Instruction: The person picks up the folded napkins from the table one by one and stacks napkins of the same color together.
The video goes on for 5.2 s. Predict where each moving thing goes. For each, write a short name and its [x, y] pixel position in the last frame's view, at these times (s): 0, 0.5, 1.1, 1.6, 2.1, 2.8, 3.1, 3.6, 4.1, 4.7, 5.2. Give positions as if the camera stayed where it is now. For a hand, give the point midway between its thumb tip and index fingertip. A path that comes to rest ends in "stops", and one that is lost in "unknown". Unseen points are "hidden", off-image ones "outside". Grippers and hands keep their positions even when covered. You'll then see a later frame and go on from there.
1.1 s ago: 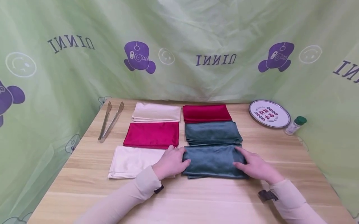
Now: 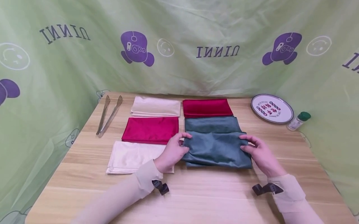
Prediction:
folded dark green satin napkin: [217, 150] [212, 130] [214, 126] stops
left hand: [190, 144] [188, 127] [192, 123] [188, 123] [170, 121] [126, 136] [114, 145] [117, 153] stops
right hand: [240, 142] [236, 123] [236, 120] [238, 122] [246, 121] [202, 142] [183, 150] [172, 164] [170, 166] [170, 157] [171, 157]

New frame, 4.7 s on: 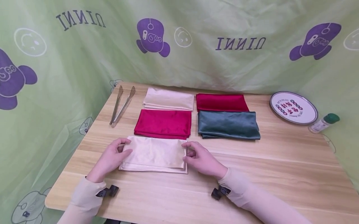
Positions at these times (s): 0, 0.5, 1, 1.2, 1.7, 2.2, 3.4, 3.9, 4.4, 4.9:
folded cream satin napkin: [155, 154] [155, 155] [158, 150] [161, 138] [171, 108] [174, 97] stops
left hand: [130, 147] [131, 148] [132, 142] [133, 133] [147, 103] [153, 91] [145, 97] [140, 115] [145, 119] [142, 119]
right hand: [183, 154] [183, 154] [187, 147] [189, 139] [194, 109] [195, 97] [191, 105] [185, 120] [181, 125] [180, 121]

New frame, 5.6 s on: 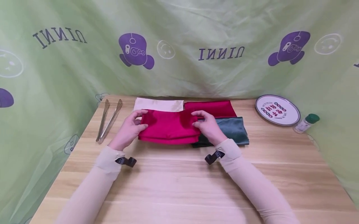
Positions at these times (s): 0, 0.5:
folded red satin napkin: [169, 127] [202, 113]
left hand: [147, 118] [179, 108]
right hand: [193, 119] [221, 105]

